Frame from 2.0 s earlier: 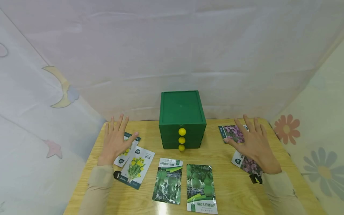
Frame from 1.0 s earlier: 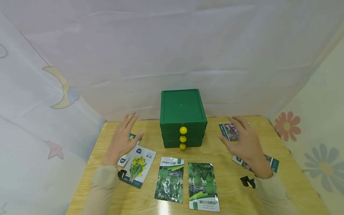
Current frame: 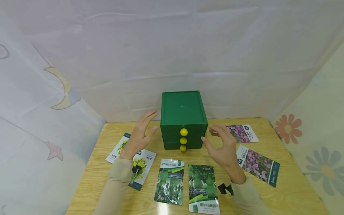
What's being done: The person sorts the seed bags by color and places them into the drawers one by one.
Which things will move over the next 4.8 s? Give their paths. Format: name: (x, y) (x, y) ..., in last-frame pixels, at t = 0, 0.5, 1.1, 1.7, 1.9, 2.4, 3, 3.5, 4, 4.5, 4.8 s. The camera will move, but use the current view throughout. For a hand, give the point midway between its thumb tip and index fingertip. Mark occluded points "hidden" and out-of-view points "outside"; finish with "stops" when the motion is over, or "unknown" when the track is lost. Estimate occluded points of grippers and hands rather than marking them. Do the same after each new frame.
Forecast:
left hand: (160, 120) (164, 118) stops
right hand: (209, 134) (200, 136) (194, 134) (187, 135) (185, 136) (184, 135) (185, 137) (185, 139) (185, 140) (186, 143) (186, 145)

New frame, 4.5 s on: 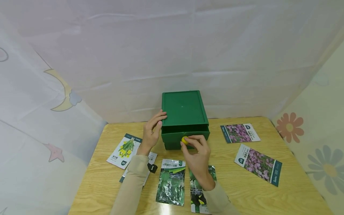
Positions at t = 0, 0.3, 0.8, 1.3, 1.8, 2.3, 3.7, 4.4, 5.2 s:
green drawer with yellow knob: (185, 134) (186, 136) (186, 137) (186, 139) (187, 141) (187, 143) (187, 147) (188, 148) (188, 150)
right hand: (186, 143) (187, 145) (187, 148) (188, 151) (189, 154) (189, 159) (188, 168) (190, 170) (191, 171)

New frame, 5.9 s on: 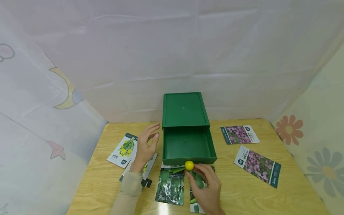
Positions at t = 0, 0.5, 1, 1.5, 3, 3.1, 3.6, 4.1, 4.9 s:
left hand: (162, 131) (161, 146) (164, 157) (165, 167) (165, 188) (165, 189) (165, 193) stops
right hand: (193, 171) (189, 174) (188, 175) (186, 172) (184, 169) (184, 169) (183, 169) (185, 167) (188, 163)

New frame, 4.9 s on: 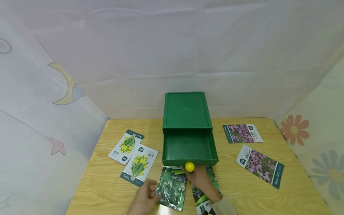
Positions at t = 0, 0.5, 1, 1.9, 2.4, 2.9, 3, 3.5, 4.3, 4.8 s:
green gourd seed bag: (172, 188) (172, 189) (174, 190) (182, 195) (183, 194) (185, 191) (186, 190) (187, 189) (191, 193) (193, 194)
left hand: (163, 191) (162, 191) (163, 191) (167, 188) (166, 182) (166, 184) (166, 184) (169, 187) (169, 189) (170, 191)
right hand: (189, 162) (190, 167) (192, 174) (201, 183) (204, 185) (209, 183) (209, 182) (212, 183) (219, 187) (220, 190)

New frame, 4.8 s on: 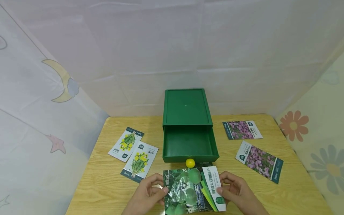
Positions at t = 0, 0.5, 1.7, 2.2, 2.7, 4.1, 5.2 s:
green gourd seed bag: (193, 191) (195, 188) (195, 173) (190, 162) (190, 154) (189, 141) (188, 135)
left hand: (171, 188) (170, 186) (169, 189) (166, 177) (167, 166) (167, 149) (169, 145)
right hand: (220, 186) (223, 183) (225, 169) (223, 166) (224, 160) (220, 147) (218, 141)

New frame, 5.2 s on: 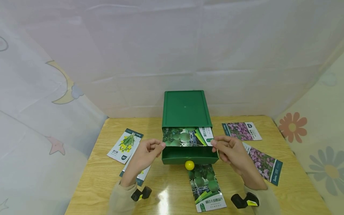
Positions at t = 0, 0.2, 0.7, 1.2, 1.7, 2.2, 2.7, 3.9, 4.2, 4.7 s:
left hand: (168, 146) (169, 145) (169, 141) (169, 139) (166, 141) (164, 142) (165, 147) (181, 160) (190, 163) (199, 166)
right hand: (217, 142) (217, 142) (216, 139) (215, 136) (217, 138) (221, 142) (223, 150) (216, 175) (215, 184) (217, 194)

